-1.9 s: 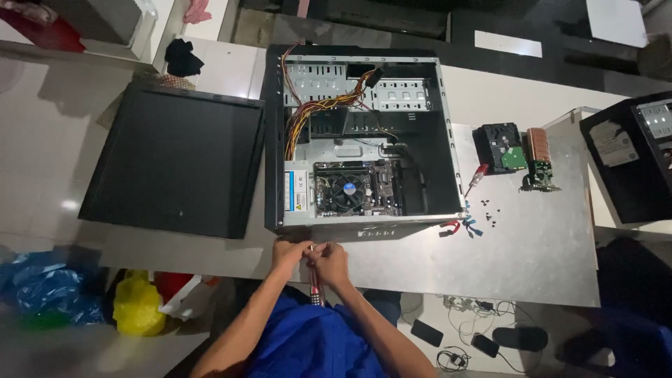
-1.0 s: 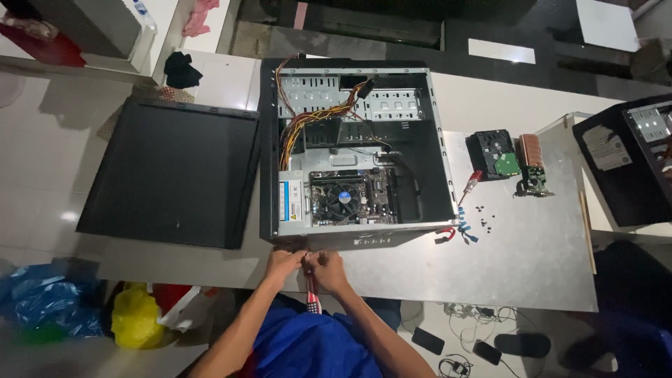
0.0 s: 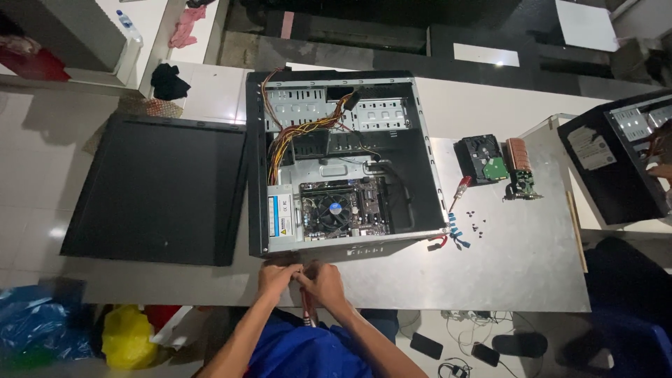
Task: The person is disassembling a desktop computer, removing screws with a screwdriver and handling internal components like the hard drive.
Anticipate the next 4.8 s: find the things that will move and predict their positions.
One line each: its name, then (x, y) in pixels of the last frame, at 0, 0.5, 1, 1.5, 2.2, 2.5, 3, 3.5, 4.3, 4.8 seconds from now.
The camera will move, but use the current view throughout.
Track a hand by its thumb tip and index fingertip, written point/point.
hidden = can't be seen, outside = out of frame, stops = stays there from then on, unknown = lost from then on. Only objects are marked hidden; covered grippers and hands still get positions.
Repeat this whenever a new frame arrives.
right hand: (297, 272)/(304, 274) (300, 270)/(303, 273) (297, 284)/(311, 279) (299, 278)/(306, 281) (296, 295)/(310, 281) (304, 293)/(310, 288) (297, 297)/(309, 284) (301, 290)/(311, 286) (302, 290)/(309, 287) (307, 290)/(308, 282)

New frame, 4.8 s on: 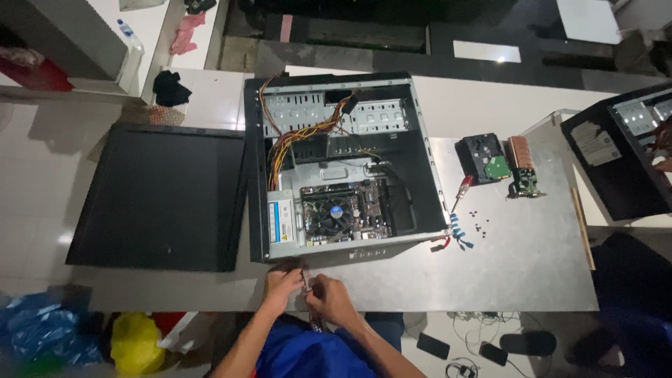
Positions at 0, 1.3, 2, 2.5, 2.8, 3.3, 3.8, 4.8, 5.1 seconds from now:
screwdriver with red, white and black patterned handle: (311, 301) (312, 301) (313, 302) (315, 301) (326, 303) (446, 297) (498, 247) (482, 245) (446, 247)
left hand: (301, 270)/(302, 274) (302, 269)/(307, 272) (303, 269)/(304, 274) (297, 268)/(301, 271) (302, 266)/(299, 269) (297, 270)/(288, 273) (295, 273)/(287, 275) (318, 285)/(321, 285) (364, 269)/(369, 264)
right hand: (309, 296)/(311, 287) (300, 298)/(316, 288) (303, 295)/(315, 290) (312, 295)/(314, 292) (316, 294)/(322, 288) (446, 276)/(443, 277) (485, 235)/(491, 234) (485, 230)/(480, 225) (449, 227)/(441, 228)

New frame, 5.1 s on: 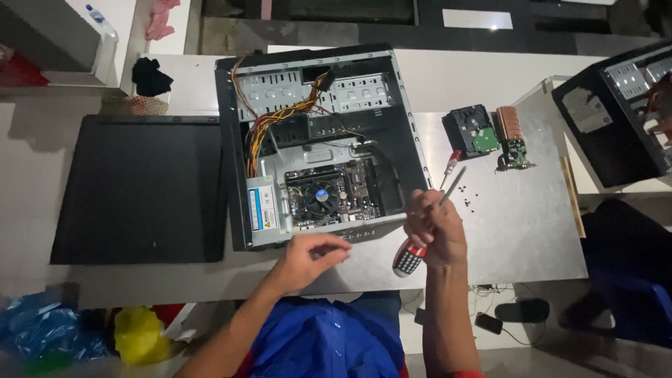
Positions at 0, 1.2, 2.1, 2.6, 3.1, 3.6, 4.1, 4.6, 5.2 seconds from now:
screwdriver with red, white and black patterned handle: (428, 224) (307, 271) (283, 289) (286, 280) (283, 295) (276, 297) (273, 297) stops
left hand: (347, 251)/(352, 246) (274, 250)/(282, 247) (251, 274)/(255, 271) (261, 258)/(267, 257) (261, 260)/(264, 268) (259, 259)/(261, 262) (255, 258)/(250, 260) (256, 258)/(259, 264) (257, 257)/(259, 260)
right hand: (431, 204)/(423, 205) (284, 265)/(292, 271) (263, 286)/(272, 285) (271, 273)/(280, 272) (264, 269)/(273, 275) (262, 268)/(270, 274) (260, 269)/(268, 275) (263, 268)/(264, 277) (259, 269)/(262, 279)

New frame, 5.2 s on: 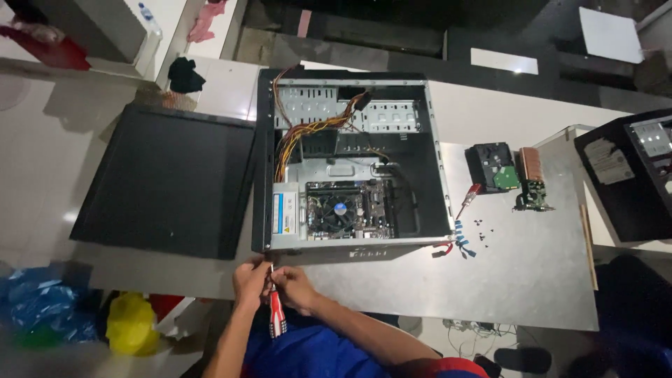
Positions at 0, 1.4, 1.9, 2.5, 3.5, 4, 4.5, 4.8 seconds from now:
left hand: (270, 260)/(271, 263) (269, 262)/(268, 264) (269, 259)/(269, 263) (272, 265)/(271, 270) (274, 266)/(276, 267) (260, 285)/(268, 287) (281, 304)/(274, 310) (271, 308)/(281, 300)

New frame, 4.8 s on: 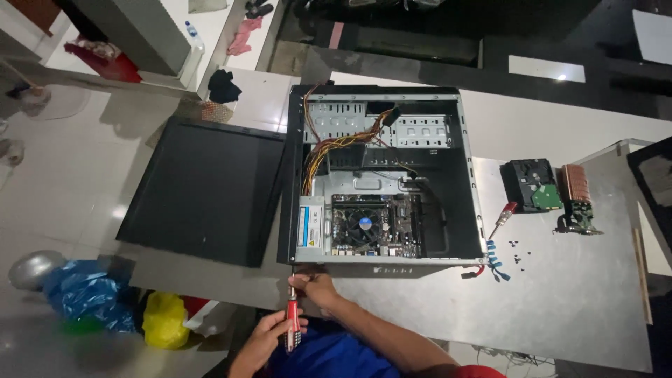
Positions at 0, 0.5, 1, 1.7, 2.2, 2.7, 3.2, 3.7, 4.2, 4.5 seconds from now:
left hand: (293, 319)/(303, 311) (306, 312)/(295, 312) (301, 314)/(297, 310) (297, 310)/(299, 307) (303, 312)/(292, 301) (293, 296)/(297, 295) (295, 292)/(300, 298) (293, 290)/(297, 297) (292, 292)/(296, 291) (295, 292)/(299, 296)

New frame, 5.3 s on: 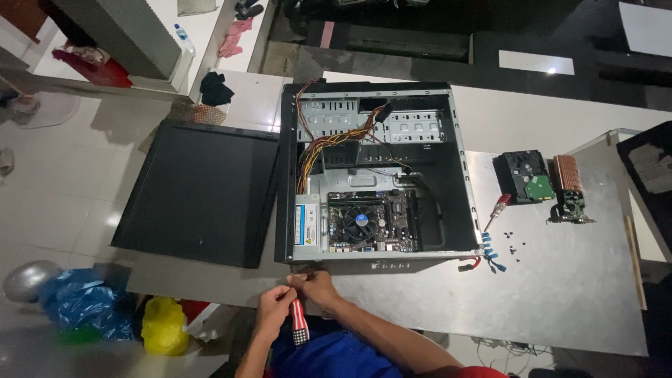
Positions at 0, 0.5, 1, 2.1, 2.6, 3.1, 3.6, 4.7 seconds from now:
screwdriver with red, white and black patterned handle: (296, 309) (294, 310) (297, 308) (297, 311) (299, 321) (405, 297) (509, 307) (516, 300)
bundle of yellow, red and black power cables: (334, 139) (334, 139) (334, 139) (334, 139) (334, 139) (334, 139) (338, 137) (291, 132)
left hand: (294, 292)/(299, 296) (291, 293)/(295, 294) (294, 288)/(287, 284) (295, 288)/(282, 271) (292, 303)/(286, 283) (322, 229)/(317, 220) (357, 149)/(360, 118) (287, 93)/(282, 106)
right hand: (289, 278)/(294, 285) (289, 277)/(298, 288) (292, 275)/(293, 284) (292, 277)/(293, 284) (294, 299)/(294, 302) (401, 290)/(394, 269) (507, 303)/(512, 297) (516, 294)/(524, 293)

